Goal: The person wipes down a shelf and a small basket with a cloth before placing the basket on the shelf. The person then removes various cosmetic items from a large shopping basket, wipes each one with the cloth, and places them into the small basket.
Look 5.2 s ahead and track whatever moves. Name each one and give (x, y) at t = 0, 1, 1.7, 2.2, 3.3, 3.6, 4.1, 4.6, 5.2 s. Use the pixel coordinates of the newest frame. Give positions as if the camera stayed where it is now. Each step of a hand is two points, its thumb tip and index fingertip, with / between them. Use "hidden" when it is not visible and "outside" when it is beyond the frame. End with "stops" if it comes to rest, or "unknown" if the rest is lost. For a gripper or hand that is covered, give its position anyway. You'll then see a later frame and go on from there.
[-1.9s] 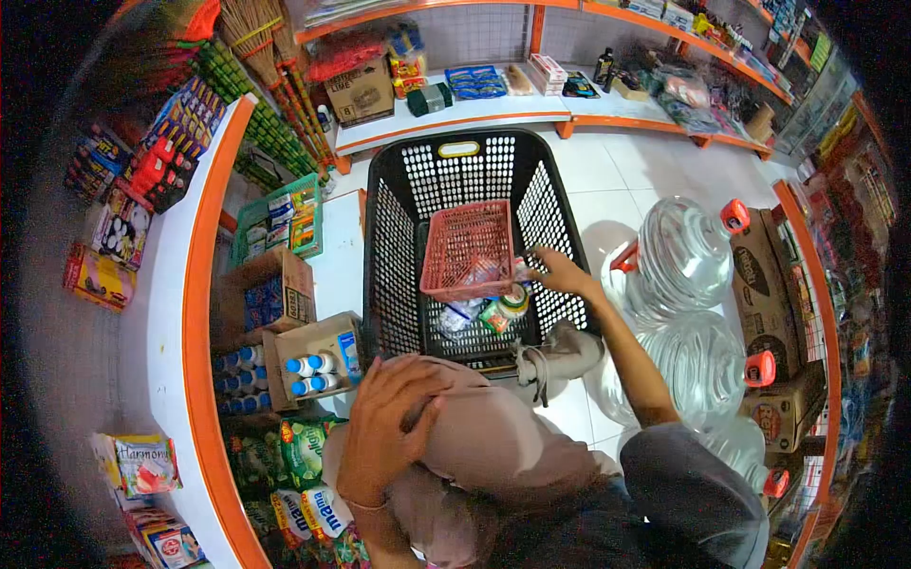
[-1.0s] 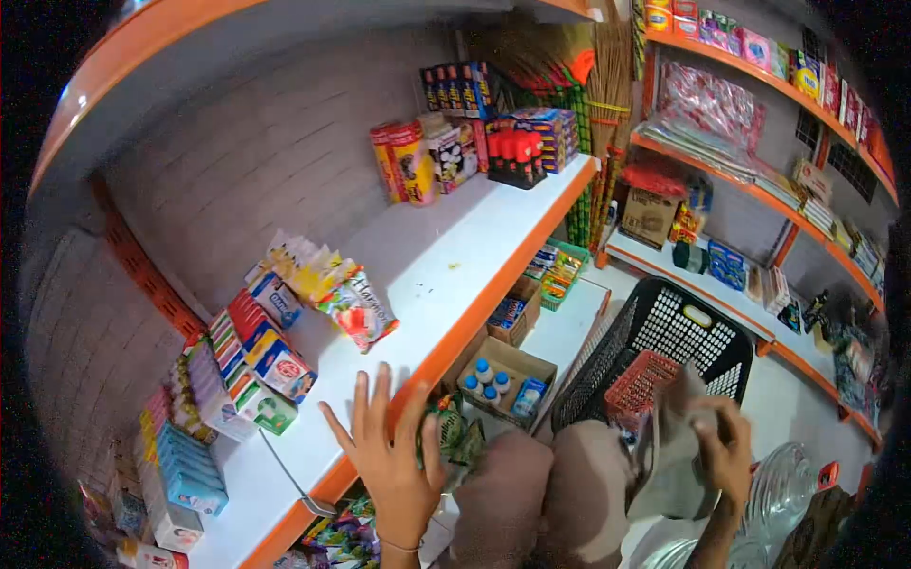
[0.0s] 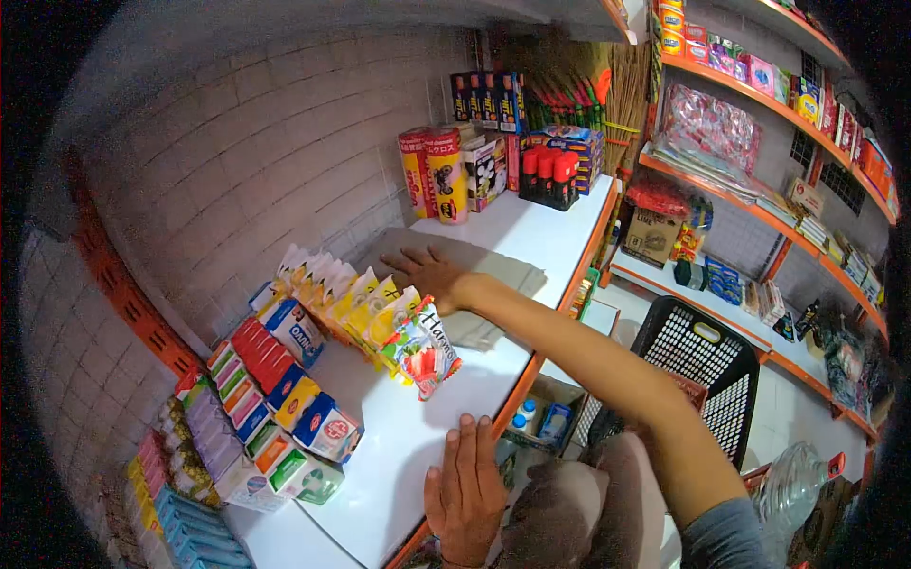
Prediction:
grey cloth: (470, 282) hidden (548, 267) (469, 283) (533, 318) (541, 387) (437, 518) (521, 429) (524, 296)
left hand: (481, 451)/(475, 426) (480, 447)/(478, 425) (479, 448)/(479, 427) (480, 443)/(477, 427) (477, 449)/(478, 426) (490, 461)/(484, 436) outside (372, 555)/(370, 545) (371, 555)/(364, 542)

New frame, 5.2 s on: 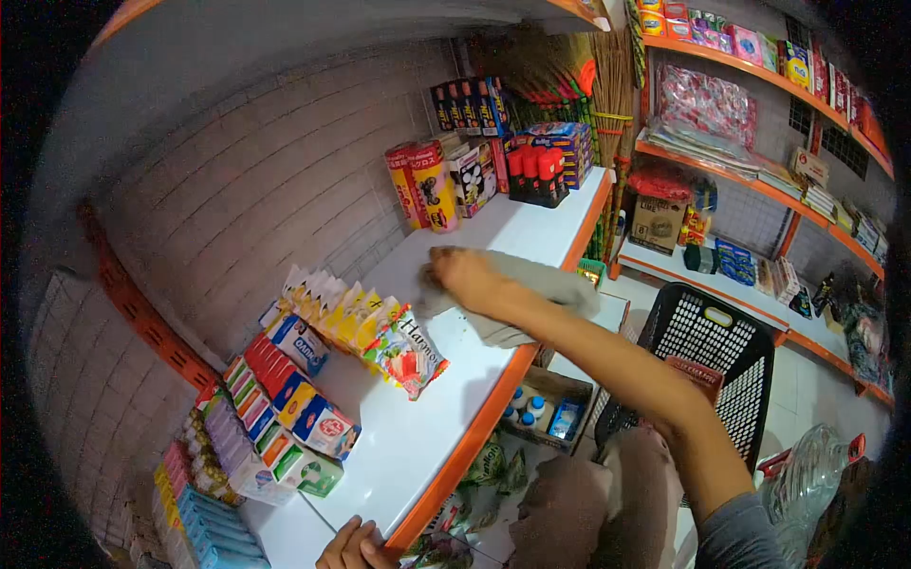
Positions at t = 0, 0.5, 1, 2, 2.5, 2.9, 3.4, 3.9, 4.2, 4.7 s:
grey cloth: (512, 296) (456, 277) (536, 276) (679, 334) (683, 452) (756, 437) (782, 475) (743, 380) (734, 414) (700, 430)
small pink plastic basket: (690, 384) (690, 384) (690, 384) (690, 384) (687, 396) (747, 338) (723, 373) (707, 375) (700, 356) (676, 359)
left hand: (358, 539)/(356, 529) (359, 542)/(355, 521) (358, 541)/(356, 524) (405, 551)/(379, 536) (626, 484)/(618, 471) (672, 440)/(640, 405) (680, 417)/(648, 379) (674, 412)/(650, 391) (641, 412)/(642, 405) (628, 412)/(637, 407)
right hand: (430, 277)/(438, 265) (389, 263)/(400, 251) (485, 264)/(481, 236) (670, 300)/(663, 279) (687, 424)/(689, 414) (781, 395)/(777, 389) (776, 405)/(762, 401) (742, 399)/(750, 357) (692, 472)/(683, 433) (661, 467)/(651, 419)

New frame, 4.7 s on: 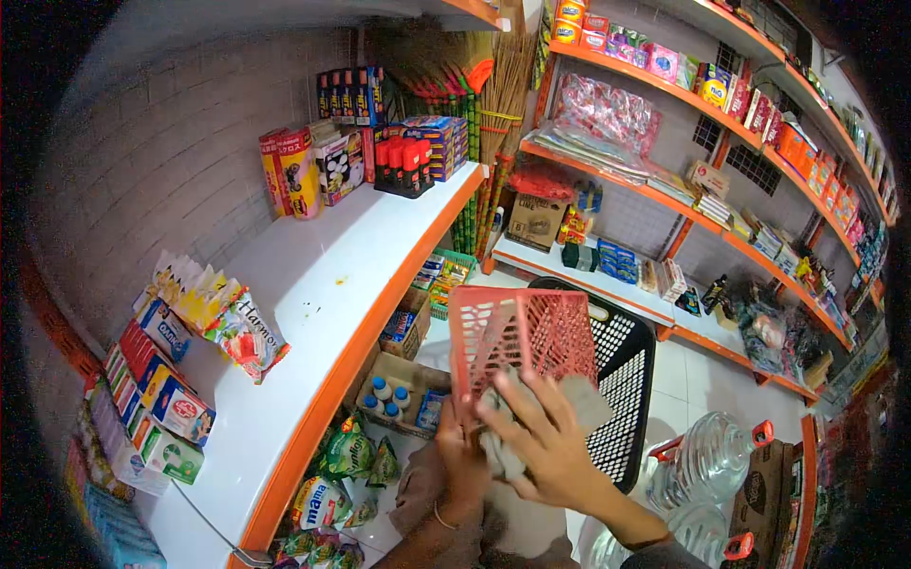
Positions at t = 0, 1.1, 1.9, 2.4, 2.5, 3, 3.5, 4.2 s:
grey cloth: (548, 420) (654, 397) (595, 455) (641, 351) (593, 392) (623, 315) (605, 426) (592, 462)
small pink plastic basket: (522, 349) (479, 324) (561, 370) (530, 358) (530, 321) (504, 318) (505, 282) (554, 405)
left hand: (469, 401)/(483, 396) (428, 403)/(423, 376) (528, 455)/(488, 432) (439, 409)/(437, 414) (426, 373)/(449, 367) (416, 363)/(409, 327) (393, 351)/(403, 316) (508, 410)/(521, 429)
right hand: (512, 457)/(487, 407) (668, 404)/(677, 388) (606, 467)/(605, 430) (637, 359)/(654, 336) (595, 397)/(608, 368) (624, 321)/(647, 290) (606, 416)/(607, 388) (596, 403)/(600, 383)

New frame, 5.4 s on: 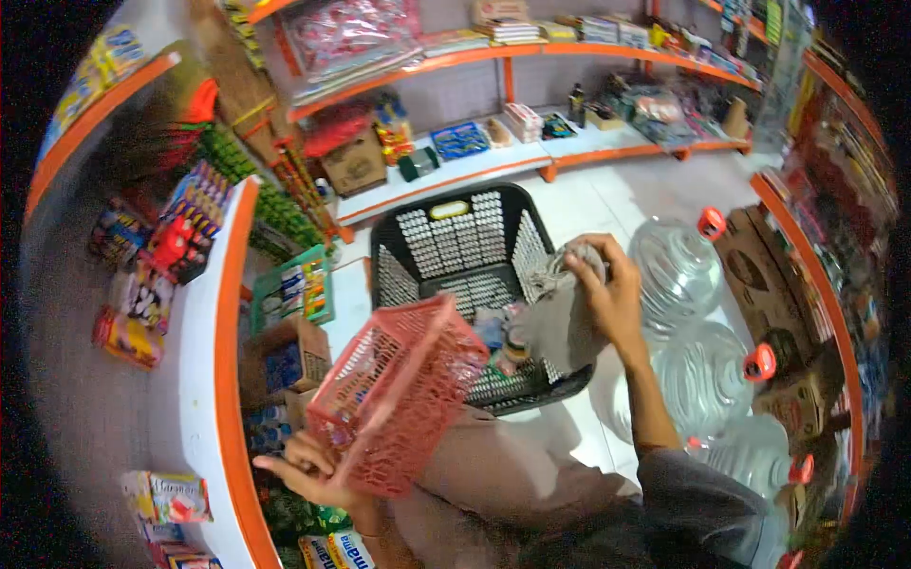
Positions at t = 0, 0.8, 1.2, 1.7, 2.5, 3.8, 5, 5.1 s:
grey cloth: (561, 313) (581, 345) (587, 341) stops
small pink plastic basket: (399, 394) (405, 396) (388, 378) (278, 307) (196, 370) (167, 405) (154, 410) (155, 412)
left hand: (272, 462)/(276, 434) (274, 484)/(343, 484) (448, 501)/(438, 483) (356, 475)/(277, 466) (320, 483)/(240, 464) (307, 484)/(233, 469) (291, 492)/(230, 473) (288, 492)/(228, 474)
right hand: (568, 272)/(572, 252) (560, 364)/(551, 339) (531, 390)/(508, 336) (380, 317)/(385, 257) (180, 327)/(198, 308) (189, 451)/(157, 403) (174, 459)/(141, 411) (174, 460)/(140, 409)

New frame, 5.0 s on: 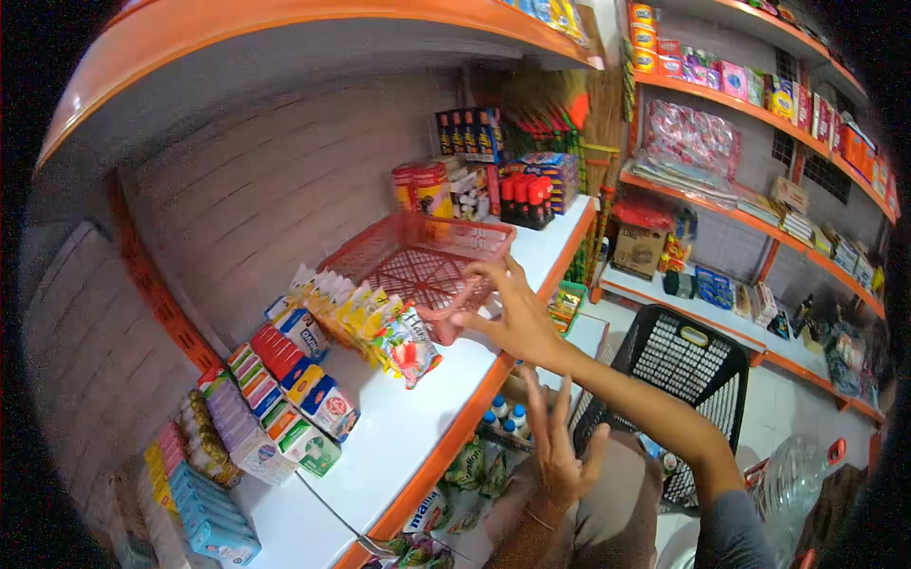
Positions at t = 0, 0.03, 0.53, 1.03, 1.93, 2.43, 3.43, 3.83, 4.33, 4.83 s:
round white container in clear wrap: hidden hidden hidden hidden hidden (657, 471) (680, 408) (648, 406) (624, 404) (610, 400)
small round green and yellow jar: (668, 463) (668, 463) (668, 463) (668, 463) (661, 463) (617, 486) (643, 463) hidden hidden hidden
left hand: (604, 421)/(561, 374) (603, 420)/(559, 373) (534, 418)/(577, 389) (591, 400)/(583, 385) (599, 399)/(588, 387) (598, 398)/(588, 390) (605, 398)/(599, 389) (634, 417)/(620, 396) (621, 408)/(614, 395) (614, 411)/(602, 391)
right hand: (460, 319)/(473, 263) (461, 320)/(474, 261) (586, 426)/(572, 381) (653, 455)/(657, 451) (650, 463)/(656, 447) (614, 492)/(611, 479) (677, 426)/(677, 401) (655, 414)/(643, 400) (697, 424)/(708, 403) (724, 477)/(730, 462)

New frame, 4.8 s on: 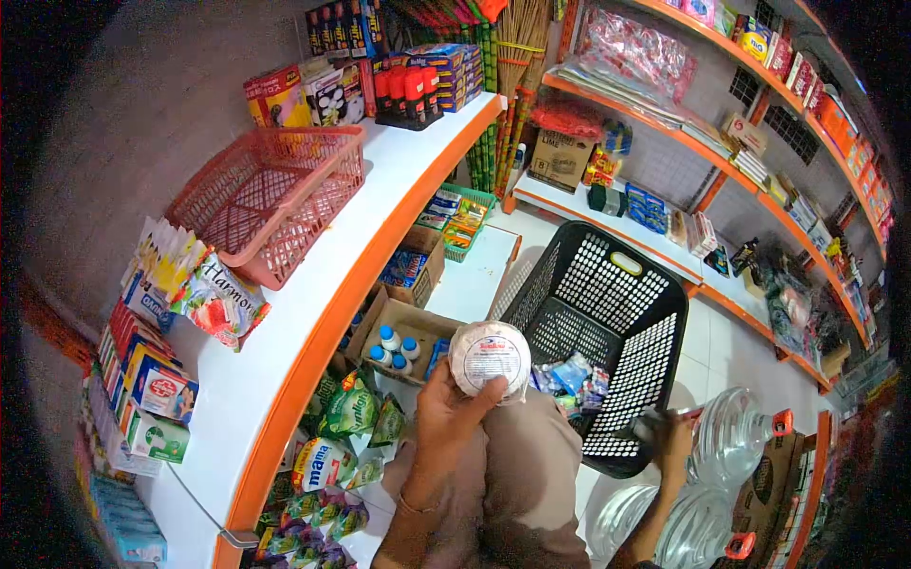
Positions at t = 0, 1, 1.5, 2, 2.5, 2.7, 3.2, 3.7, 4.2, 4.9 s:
grey cloth: (655, 430) (534, 351) (560, 379) (580, 353) (559, 377) (536, 362) (531, 372) (548, 380) (538, 365) (544, 381)
round white container in clear wrap: (490, 361) (508, 360) (483, 355) (532, 367) (509, 373) (503, 374) (488, 365) (500, 397) (484, 376) (486, 380)
left hand: (496, 376)/(483, 343) (496, 385)/(492, 375) (449, 367)/(470, 346) (478, 375)/(493, 344) (460, 364)/(464, 347) (469, 369)/(469, 347) (435, 362)/(441, 343) (455, 374)/(458, 360) (435, 369)/(458, 343) (417, 368)/(439, 347)
right hand: (654, 430)/(662, 415) (544, 386)/(529, 364) (571, 377)/(572, 351) (557, 393)/(558, 368) (558, 400)/(547, 380) (524, 393)/(500, 380) (544, 419)/(519, 411) (554, 393)/(532, 369) (520, 434)/(491, 419) (559, 418)/(533, 405)

